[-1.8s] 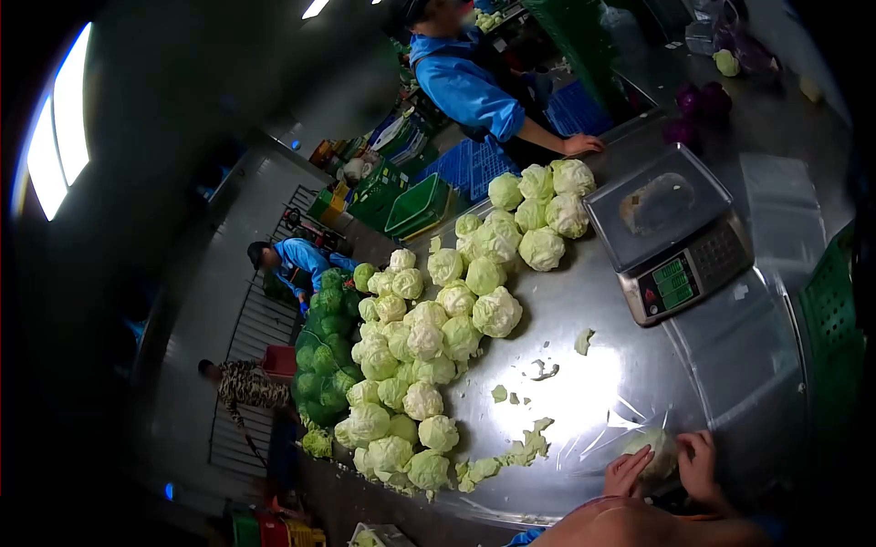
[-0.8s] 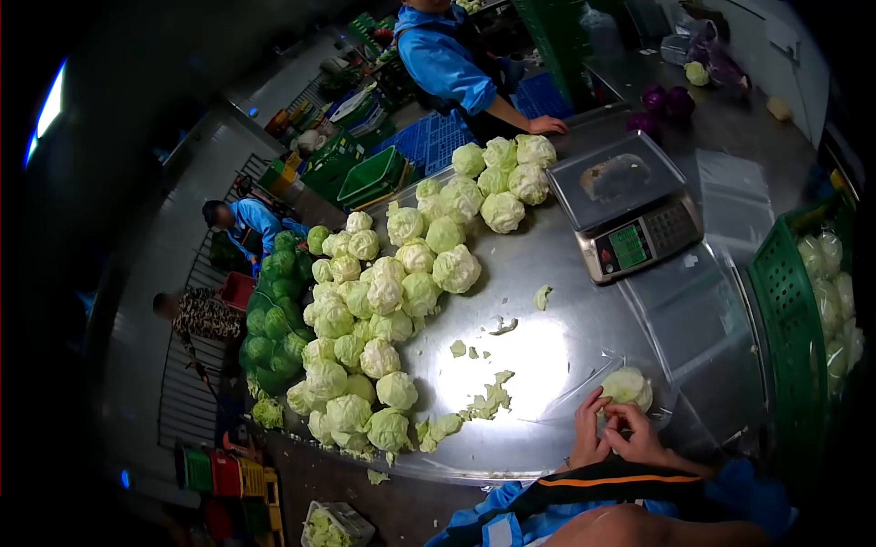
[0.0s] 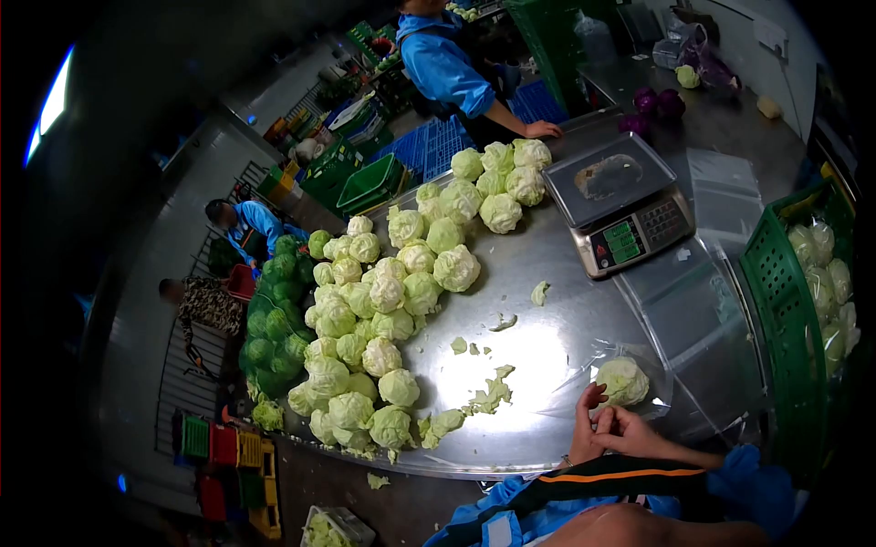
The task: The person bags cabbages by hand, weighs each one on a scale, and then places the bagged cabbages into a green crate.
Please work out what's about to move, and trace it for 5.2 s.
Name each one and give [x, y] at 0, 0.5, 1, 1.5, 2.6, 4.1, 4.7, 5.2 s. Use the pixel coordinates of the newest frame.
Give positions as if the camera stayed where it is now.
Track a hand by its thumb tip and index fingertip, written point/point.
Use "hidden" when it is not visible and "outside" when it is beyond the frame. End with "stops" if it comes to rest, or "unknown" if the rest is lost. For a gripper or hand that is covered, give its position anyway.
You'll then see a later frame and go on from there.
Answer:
pale green cabbage: [621, 382] [621, 382] [621, 382] [621, 382] [617, 393] [588, 348] stops
clear plastic bag: [623, 379] [623, 379] [623, 379] [623, 379] [630, 395] [614, 352] [589, 366] [576, 374]
left hand: [609, 411]/[594, 386] [613, 416]/[620, 398] [608, 405]/[620, 397] [597, 410]/[583, 396] [585, 402]/[587, 389] [566, 393]/[565, 403] [559, 401]/[567, 412] [541, 424]/[549, 430]
right hand: [596, 433]/[596, 425] [607, 418]/[603, 423] [603, 411]/[598, 415] [707, 370]/[724, 331] [666, 377]/[659, 365] [611, 407]/[607, 395] [558, 422]/[565, 415] [537, 458]/[537, 452]

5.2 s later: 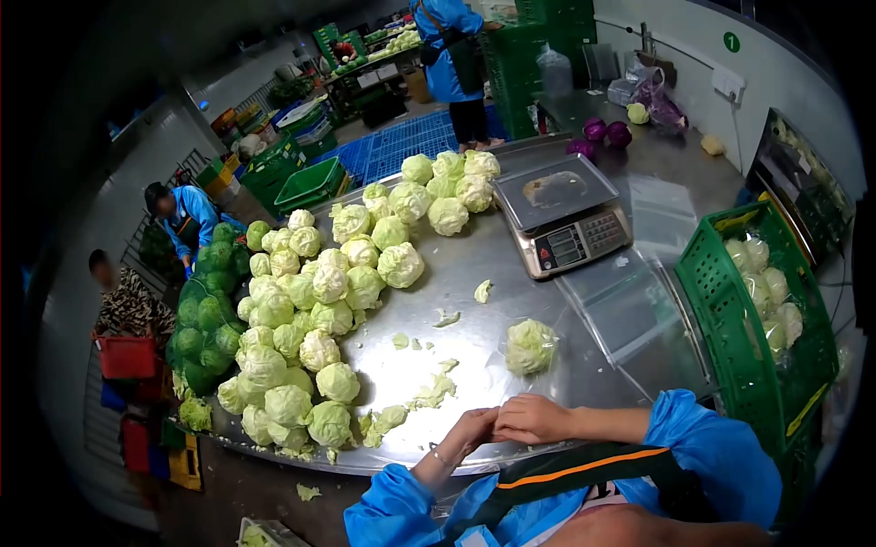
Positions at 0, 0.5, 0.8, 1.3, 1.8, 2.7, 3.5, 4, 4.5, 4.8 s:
pale green cabbage: [530, 347] [530, 347] [530, 347] [528, 353] [525, 431] [573, 413] [806, 344] hidden hidden hidden
clear plastic bag: [531, 356] [527, 361] [527, 361] [525, 356] [527, 428] [577, 406] [807, 342] hidden hidden hidden
left hand: [499, 407]/[506, 414] [491, 411]/[499, 416] [458, 419]/[464, 416] [484, 382]/[485, 375] [489, 414]/[491, 427] [552, 415]/[552, 414] [736, 350]/[751, 368] [768, 315]/[788, 319] [661, 338]/[691, 302] [447, 258]/[413, 243]
right hand: [507, 432]/[506, 426] [715, 363]/[712, 363] [661, 356]/[659, 342] [567, 336]/[563, 336] [577, 383]/[581, 395] [599, 386]/[575, 398] [822, 354]/[817, 348] [805, 317]/[802, 315] [740, 290]/[751, 290] [743, 294]/[754, 291]

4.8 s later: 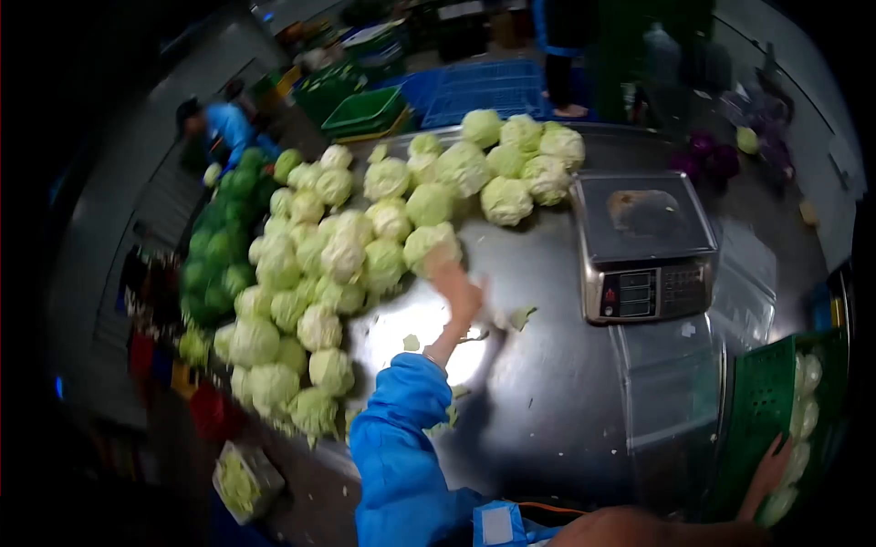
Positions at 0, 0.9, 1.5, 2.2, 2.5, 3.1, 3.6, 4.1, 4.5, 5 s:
pale green cabbage: [431, 250] [429, 291] [681, 511] [686, 514] [663, 501] [572, 470] [561, 484] [550, 487] [550, 471] [566, 463]
clear plastic bag: hidden hidden [686, 409] [690, 408] [663, 445] [587, 457] [580, 467] [577, 474] [571, 472] [586, 463]
left hand: [490, 276]/[448, 249] [408, 313]/[412, 290] [656, 430]/[660, 415] [670, 397]/[671, 391] [622, 468]/[624, 460] [545, 493]/[567, 467] [543, 515]/[567, 497] [530, 513]/[533, 504] [524, 509]/[510, 487] [545, 500]/[543, 489]
right hand: [780, 438]/[791, 436] [769, 437]/[784, 428] [709, 518]/[698, 494] [720, 505]/[706, 487] [705, 504]/[684, 492] [600, 490]/[622, 462] [604, 490]/[597, 492] [587, 541]/[588, 536] [571, 523]/[586, 499] [609, 492]/[610, 478]

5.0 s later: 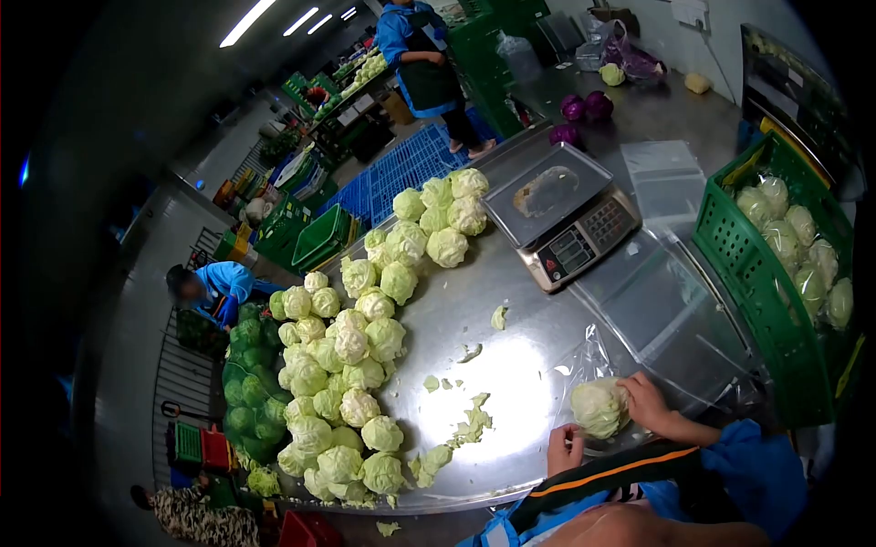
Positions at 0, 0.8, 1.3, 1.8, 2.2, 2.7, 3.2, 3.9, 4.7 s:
pale green cabbage: [600, 406] [576, 387] [586, 370] [578, 358] stops
clear plastic bag: [594, 386] [583, 394] [580, 380] [581, 358] [571, 362] [563, 365] [554, 375] [563, 382] [571, 377]
left hand: [579, 432]/[573, 425] [520, 394]/[525, 392] [530, 388]/[529, 375] [533, 383]/[537, 390] [530, 385]/[536, 394] [528, 375]/[534, 386] [521, 376]/[527, 386] [482, 380]/[490, 378] [551, 381]/[545, 357]
right hand: [629, 396]/[622, 385] [628, 355]/[619, 350] [620, 344]/[612, 341] [546, 402]/[543, 397] [534, 411]/[538, 403] [538, 397]/[538, 391] [545, 409]/[550, 402] [745, 376]/[743, 378] [715, 424]/[707, 424]

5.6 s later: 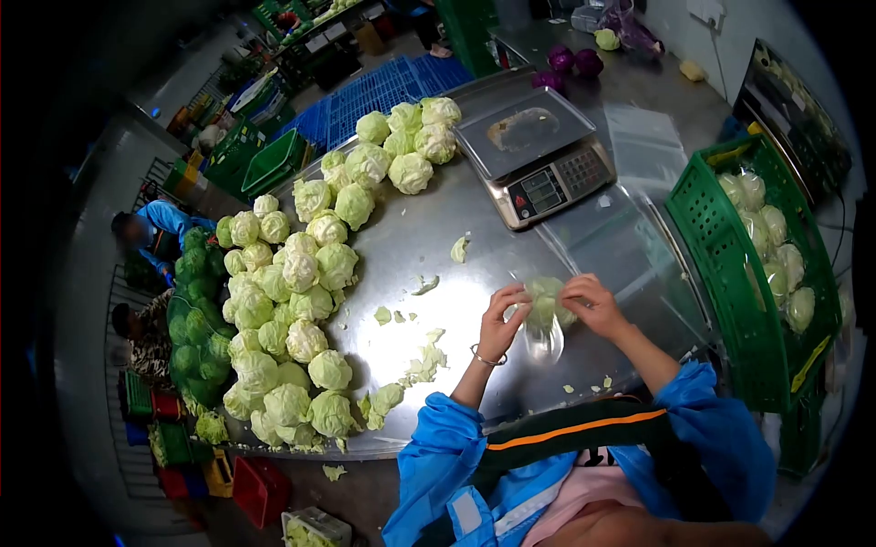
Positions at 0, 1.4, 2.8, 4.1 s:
pale green cabbage: [546, 304] [612, 348] [796, 321] hidden
clear plastic bag: [545, 317] [630, 350] [796, 321] hidden
left hand: [522, 309]/[523, 298] [584, 362]/[588, 334] [655, 358]/[660, 350] [438, 200]/[409, 206]
right hand: [571, 301]/[567, 294] [657, 337]/[636, 331] [662, 368]/[673, 355] [649, 361]/[652, 357]

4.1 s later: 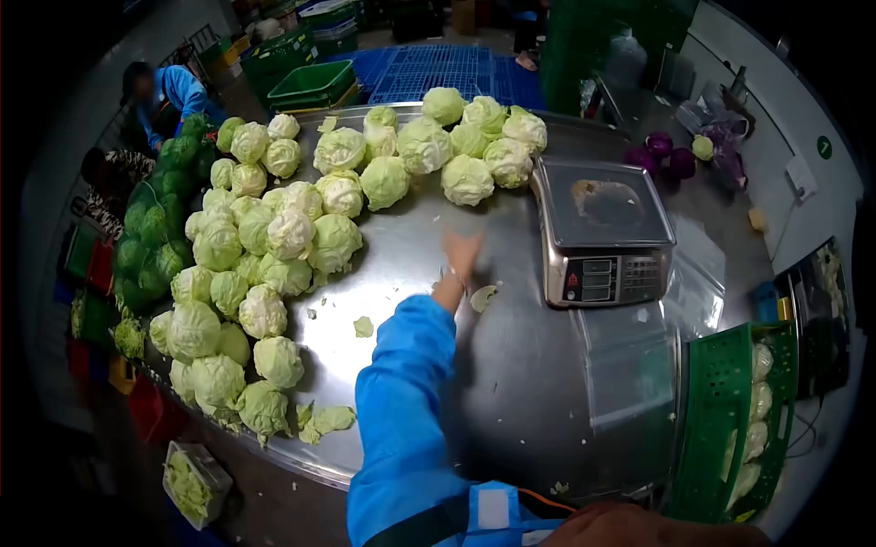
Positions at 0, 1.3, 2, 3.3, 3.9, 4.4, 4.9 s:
pale green cabbage: [423, 144] [566, 413] [616, 409] [618, 411] [636, 424] [627, 402] [625, 418]
pale green cabbage: [467, 179] [521, 239] [497, 276] stops
left hand: [488, 232]/[451, 219] [565, 484]/[551, 392] [526, 444]/[477, 390] [607, 507]/[623, 498] [598, 504]/[604, 479] [600, 503]/[600, 467] [585, 497]/[597, 473]
right hand: [616, 489]/[618, 485] [602, 451]/[590, 404] [611, 492]/[685, 435] [667, 471]/[662, 419] [682, 475]/[670, 422] [672, 465]/[666, 415] [654, 507]/[685, 431]

